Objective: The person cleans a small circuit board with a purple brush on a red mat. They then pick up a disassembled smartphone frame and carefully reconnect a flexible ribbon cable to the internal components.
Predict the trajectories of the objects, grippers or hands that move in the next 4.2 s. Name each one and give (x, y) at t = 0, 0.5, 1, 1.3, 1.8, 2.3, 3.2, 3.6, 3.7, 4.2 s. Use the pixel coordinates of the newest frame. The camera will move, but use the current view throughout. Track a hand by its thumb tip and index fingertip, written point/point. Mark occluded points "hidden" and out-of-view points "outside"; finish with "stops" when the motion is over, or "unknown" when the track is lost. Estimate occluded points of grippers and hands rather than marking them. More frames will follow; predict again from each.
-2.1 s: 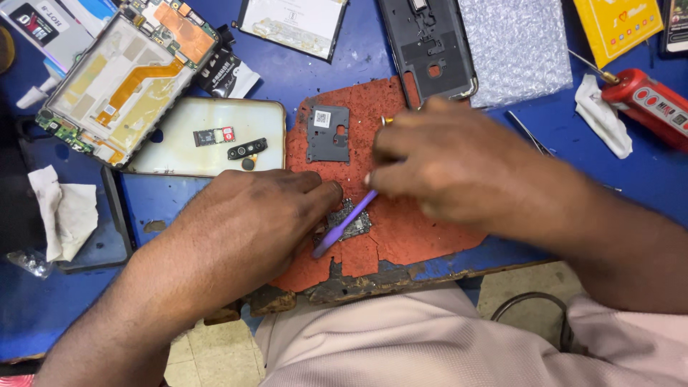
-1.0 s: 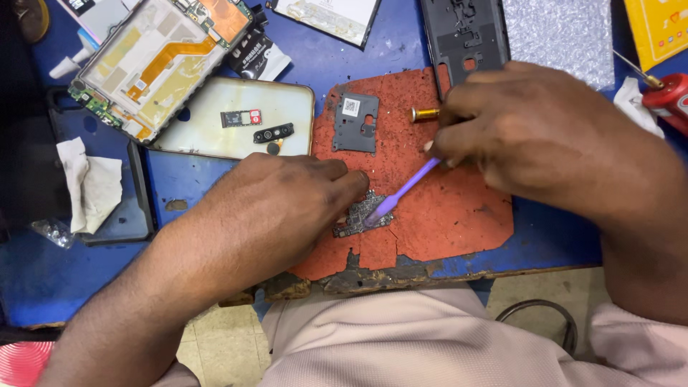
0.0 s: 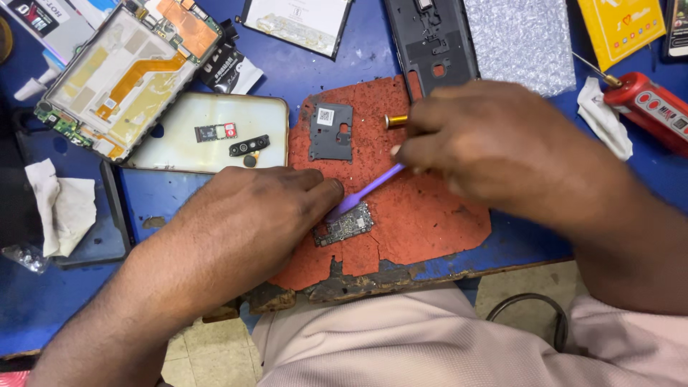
purple brush: (385, 177) (368, 198) (381, 182) (383, 180) (367, 202) (375, 191) (362, 199) (378, 192) (385, 183) (359, 210)
right hand: (430, 180)/(408, 170) (420, 184)/(391, 173) (425, 183)/(395, 170) (428, 179)/(398, 170) (427, 187)/(400, 177) (432, 185)/(402, 179) (425, 192)/(409, 179) (423, 189)/(402, 177) (428, 190)/(405, 176) (425, 198)/(404, 184)

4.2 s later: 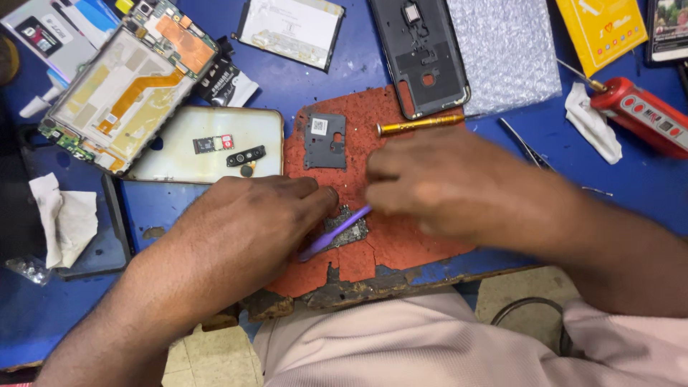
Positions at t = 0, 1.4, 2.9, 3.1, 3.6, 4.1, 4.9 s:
purple brush: (356, 217) (373, 203) (361, 213) (368, 203) (368, 205) (378, 203) (368, 218)
right hand: (419, 205)/(399, 192) (417, 200)/(390, 189) (425, 205)/(404, 193) (424, 200)/(399, 187) (424, 201)/(400, 190) (437, 199)/(410, 187) (440, 209)/(411, 191)

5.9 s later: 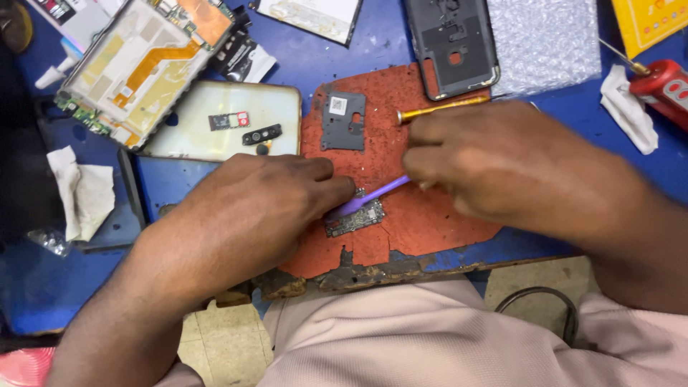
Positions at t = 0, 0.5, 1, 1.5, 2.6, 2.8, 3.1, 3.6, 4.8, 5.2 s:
purple brush: (389, 187) (405, 176) (380, 194) (414, 174) (399, 195) (391, 202) (427, 162) (413, 165) (378, 181) (381, 184)
left hand: (312, 212)/(344, 192) (313, 212)/(344, 192) (313, 214)/(345, 191) (317, 214)/(337, 198) (315, 215)/(324, 205) (312, 217)/(321, 206) (306, 221)/(322, 208) (243, 173)/(268, 144) outside outside
right hand: (451, 183)/(433, 167) (462, 187)/(446, 169) (453, 193)/(425, 173) (447, 175)/(430, 158) (446, 189)/(418, 173) (447, 197)/(420, 180) (476, 157)/(464, 142) (460, 185)/(436, 153) (408, 210)/(401, 193) (409, 214)/(400, 196)

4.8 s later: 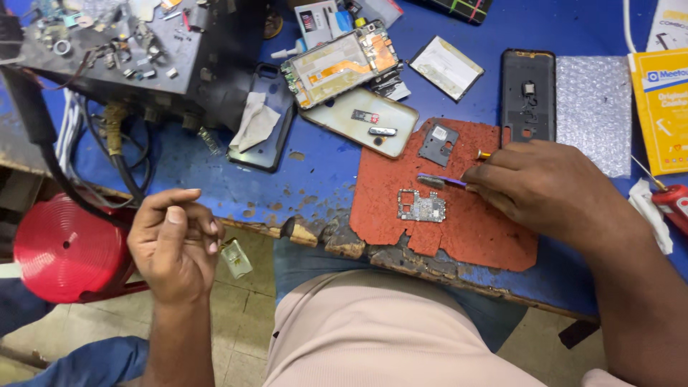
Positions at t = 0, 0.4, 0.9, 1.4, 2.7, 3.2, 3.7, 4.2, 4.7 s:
purple brush: (458, 183) (459, 188) (457, 184) (462, 185) (478, 171) (493, 175) (509, 180) stops
disassembled smartphone frame: (340, 67) (340, 67) (340, 67) (340, 67) (340, 67) (340, 67) (340, 67) (365, 47) (402, 38)
orange ribbon cable: hidden hidden hidden hidden (367, 153) (469, 165) (508, 130) (522, 126) (553, 108)
left hand: (177, 210)/(193, 199) (132, 232)/(171, 219) (103, 252)/(156, 221) (121, 268)/(115, 212) (369, 157)/(369, 149) (488, 155)/(482, 161) (398, 82)/(387, 10) (373, 87)/(357, 20) (423, 35)/(415, 4)
right hand: (479, 194)/(477, 181) (478, 199)/(475, 186) (477, 194)/(472, 180) (471, 185)/(465, 170) (465, 183)/(461, 167) (495, 168)/(505, 155) (512, 135)/(541, 118) (524, 130)/(552, 111) (554, 119)/(581, 102)

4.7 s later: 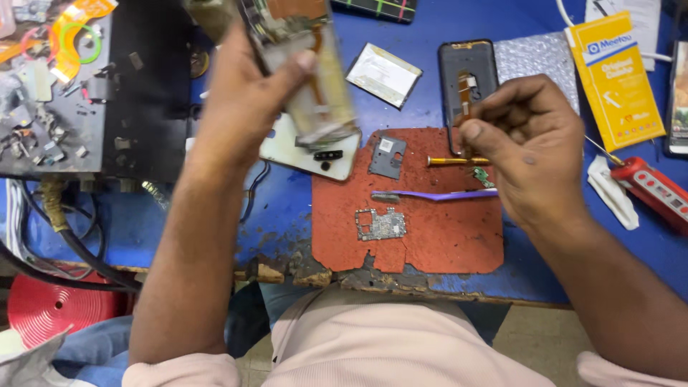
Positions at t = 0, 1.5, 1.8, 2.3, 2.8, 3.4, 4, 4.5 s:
disassembled smartphone frame: (301, 65) (403, 148) (403, 149) (402, 153) (403, 154) (399, 151) (399, 155) (402, 165)
orange ribbon cable: (466, 113) (401, 156) (400, 157) (401, 159) (400, 161) (404, 166) (406, 164) (415, 177)
left hand: (315, 61)/(302, 29) (385, 138)/(396, 85) (387, 138)/(398, 86) (386, 137)/(399, 95) (380, 137)/(402, 101) (380, 119)/(395, 86) (382, 144)/(395, 81) (385, 154)/(410, 93)
right hand: (467, 124)/(491, 102) (414, 174)/(409, 162) (415, 175)/(411, 162) (413, 177)/(410, 166) (412, 177)/(407, 164) (416, 172)/(410, 156) (423, 165)/(415, 152) (424, 169)/(407, 148)

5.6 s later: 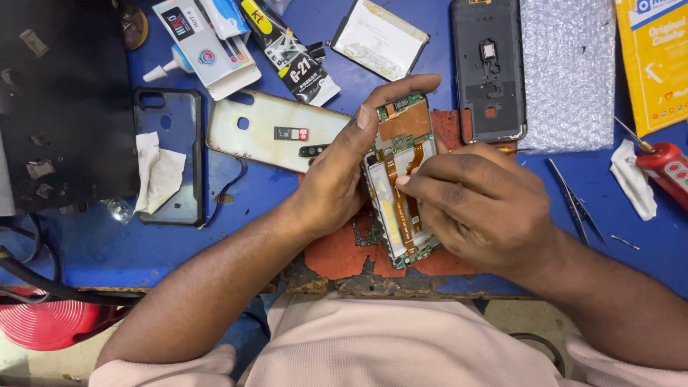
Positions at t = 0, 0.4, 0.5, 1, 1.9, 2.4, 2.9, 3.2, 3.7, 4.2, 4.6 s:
small circuit board: (365, 230) (365, 230) (365, 230) (365, 230) (365, 230) (390, 236) (417, 163) (420, 154) (396, 152) stops
disassembled smartphone frame: (401, 181) (395, 182) (396, 181) (396, 182) (391, 142) (500, 269) (413, 263) (396, 260) (391, 253) stops
orange ribbon cable: (401, 206) (389, 209) (389, 208) (389, 208) (401, 167) (516, 289) (423, 274) (405, 270) (394, 265) stops
left hand: (361, 107)/(428, 89) (359, 112)/(428, 96) (361, 111)/(428, 98) (357, 112)/(426, 102) (297, 146)/(333, 55) (371, 260)/(385, 225) (405, 178)/(420, 132) (397, 168)/(417, 131) (355, 286)/(353, 265) (363, 287)/(361, 266) (360, 287)/(362, 266)
right hand: (418, 192)/(411, 178) (403, 201)/(392, 178) (403, 200)/(391, 176) (402, 194)/(387, 168) (411, 205)/(443, 106) (517, 314)/(557, 237) (445, 305)/(447, 239) (423, 298)/(424, 241) (421, 279)/(415, 261) (414, 289)/(402, 268) (410, 286)/(399, 269)

